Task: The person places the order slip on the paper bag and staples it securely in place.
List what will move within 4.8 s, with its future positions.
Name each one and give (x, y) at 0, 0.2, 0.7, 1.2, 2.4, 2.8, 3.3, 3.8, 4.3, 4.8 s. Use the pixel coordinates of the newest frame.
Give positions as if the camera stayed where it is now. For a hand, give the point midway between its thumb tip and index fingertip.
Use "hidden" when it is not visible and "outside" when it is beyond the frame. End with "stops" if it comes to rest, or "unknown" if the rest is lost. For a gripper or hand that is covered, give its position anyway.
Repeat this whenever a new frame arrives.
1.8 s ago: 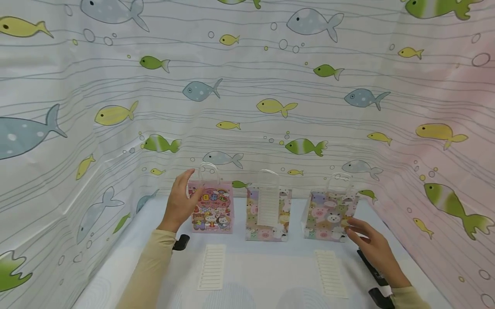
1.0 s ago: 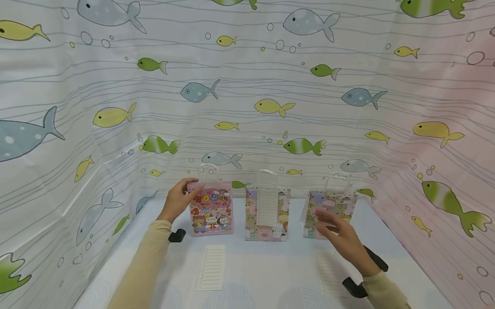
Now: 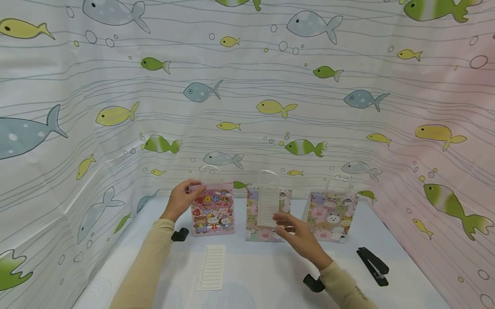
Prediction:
white lined order slip: (212, 267) (212, 267) (212, 267) (212, 267) (212, 267) (207, 276) (206, 278) (206, 275) (210, 266) (210, 258)
right hand: (270, 223) (263, 224) (243, 231) (225, 242) (215, 252) (216, 253) (215, 258) (215, 255) (213, 246) (213, 238)

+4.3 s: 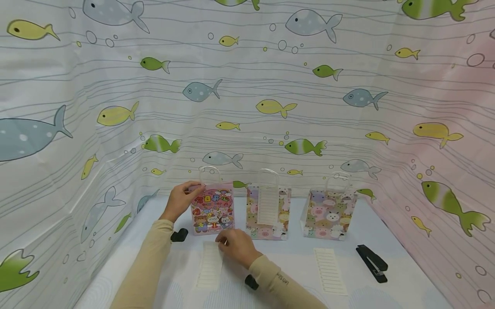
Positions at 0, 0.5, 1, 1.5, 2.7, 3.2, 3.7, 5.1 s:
pink cartoon gift bag: (213, 209) (212, 209) (214, 216) (214, 223) stops
white lined order slip: (210, 264) (210, 257) (211, 240) (212, 224) (214, 216) stops
left hand: (199, 187) (198, 188) (199, 192) (200, 197) stops
right hand: (213, 245) (213, 237) (212, 226) (214, 210) (216, 196) (215, 198) (216, 198) (221, 195)

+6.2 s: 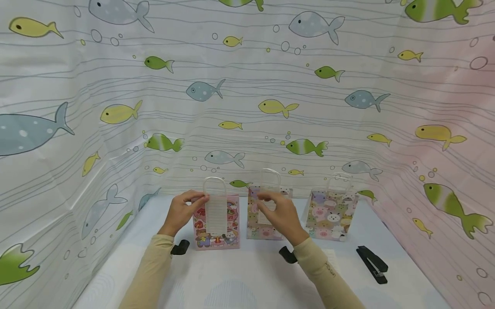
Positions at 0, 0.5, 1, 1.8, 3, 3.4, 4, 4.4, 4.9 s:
right hand: (253, 201) (287, 194) (313, 204) (355, 221) (369, 252) (375, 261) unknown

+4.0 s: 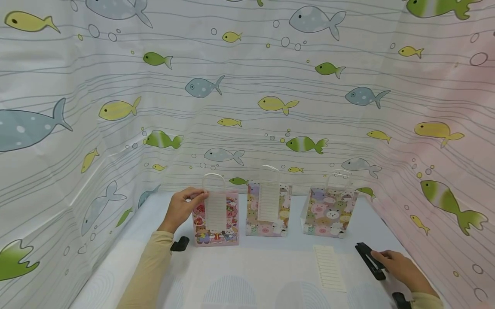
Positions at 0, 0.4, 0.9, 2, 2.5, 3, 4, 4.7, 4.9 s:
black stapler: (370, 260) (371, 261) (370, 260) (369, 261) (370, 260) (369, 260) (366, 250) (363, 217) (357, 209)

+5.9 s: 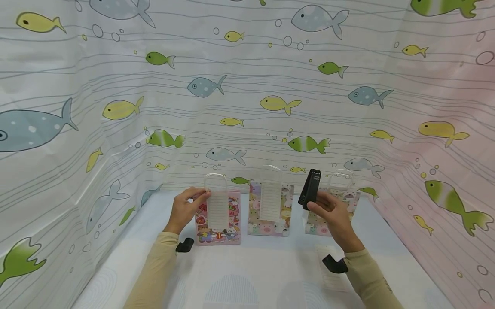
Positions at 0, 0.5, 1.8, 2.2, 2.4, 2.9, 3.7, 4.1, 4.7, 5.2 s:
black stapler: (310, 189) (285, 175) (241, 160) (232, 160) (226, 163) (216, 170) (212, 175) (210, 178) (209, 182) (210, 183)
right hand: (306, 199) (281, 185) (236, 167) (226, 167) (220, 171) (211, 178) (207, 185) (205, 189) (206, 193) (207, 194)

